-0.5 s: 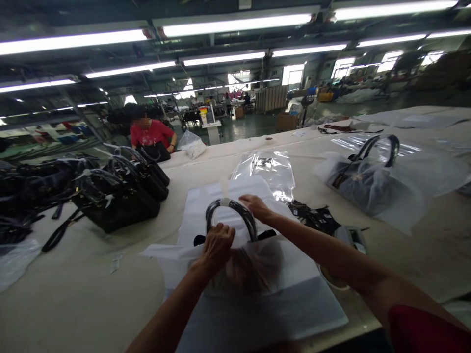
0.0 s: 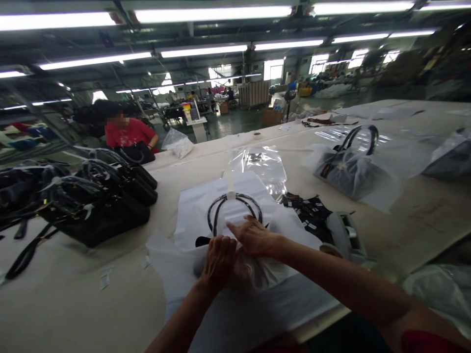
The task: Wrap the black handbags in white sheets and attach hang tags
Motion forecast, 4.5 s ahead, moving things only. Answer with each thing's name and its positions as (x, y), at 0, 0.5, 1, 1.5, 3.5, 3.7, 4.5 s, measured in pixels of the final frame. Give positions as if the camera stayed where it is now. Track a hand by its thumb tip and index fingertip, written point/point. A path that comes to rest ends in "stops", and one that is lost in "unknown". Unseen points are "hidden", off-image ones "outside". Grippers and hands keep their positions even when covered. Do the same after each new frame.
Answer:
white wrapping sheet: (235, 267) (234, 266) (231, 268) (231, 267) (236, 262) (235, 263) (235, 257)
left hand: (237, 247)/(236, 243) (232, 257)/(243, 245) (226, 263)/(232, 256) (228, 269)/(236, 267) (238, 290)/(247, 273) (238, 291)/(245, 272) (238, 296)/(243, 275)
right hand: (238, 249)/(227, 231) (230, 240)/(229, 238) (239, 270)/(228, 261) (247, 283)/(233, 271) unknown

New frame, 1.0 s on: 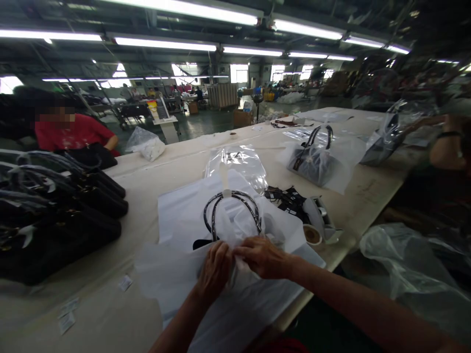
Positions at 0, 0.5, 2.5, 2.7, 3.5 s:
white wrapping sheet: (235, 261) (234, 260) (235, 256) (235, 257) (235, 251)
left hand: (231, 256)/(237, 248) (234, 262)/(240, 259) (243, 281)/(251, 262) (243, 281)/(248, 261) (244, 286)/(246, 266)
right hand: (244, 260)/(232, 254) (253, 270)/(239, 263) unknown

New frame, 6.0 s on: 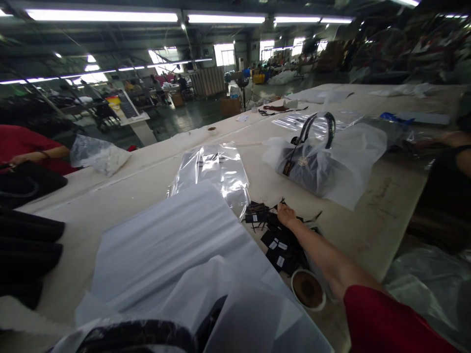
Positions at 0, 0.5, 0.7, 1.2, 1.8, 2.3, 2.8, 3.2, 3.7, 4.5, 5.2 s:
black hang tag: (280, 208) (294, 202) (296, 204) outside outside outside outside outside hidden hidden outside
right hand: (272, 211)/(276, 210) (288, 191)/(286, 194) (288, 196)/(294, 197) (261, 349)/(270, 325) outside outside outside outside unknown

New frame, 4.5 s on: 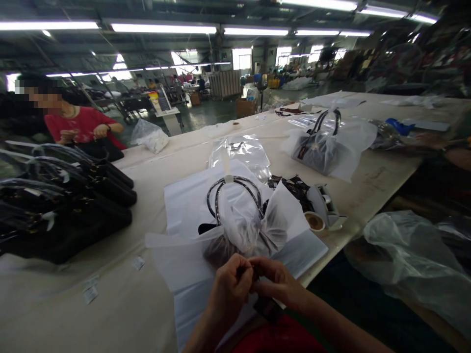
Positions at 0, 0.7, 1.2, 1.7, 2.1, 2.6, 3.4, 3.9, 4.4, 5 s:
black hang tag: (266, 306) (245, 257) (245, 260) (244, 258) (248, 256) (250, 256) (239, 257) (239, 261) (247, 272) (235, 259)
left hand: (252, 270)/(249, 279) (229, 254)/(234, 257) (221, 230)/(224, 222) (224, 227)/(222, 226) (221, 227)/(223, 223) (229, 226)/(226, 221) (214, 230)/(219, 229) (205, 238)/(207, 241) (217, 260)/(209, 264) (224, 277)/(222, 279)
right hand: (252, 287)/(243, 272) (232, 227)/(232, 233) (226, 227)/(218, 226) (226, 228)/(218, 227) (231, 225)/(226, 223) (230, 222)/(230, 220) (228, 231)/(226, 231) (230, 251)/(228, 234) (237, 263)/(237, 245) (232, 260)/(232, 253)

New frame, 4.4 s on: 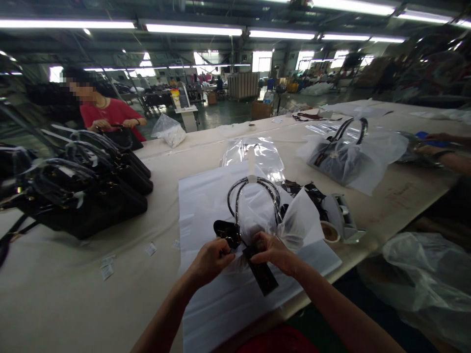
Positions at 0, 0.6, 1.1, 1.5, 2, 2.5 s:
black hang tag: (261, 272) (251, 257) (244, 246) (243, 241) (243, 239) (237, 249)
left hand: (232, 256)/(224, 258) (240, 273)/(237, 275) (240, 280)/(239, 267) (236, 261)/(237, 256) (233, 248)/(236, 247) (228, 264)/(230, 261)
right hand: (252, 261)/(252, 244) (248, 258)/(247, 251) (241, 246)/(244, 239) (243, 253)/(238, 254) (247, 250)/(248, 260) (254, 249)/(257, 255)

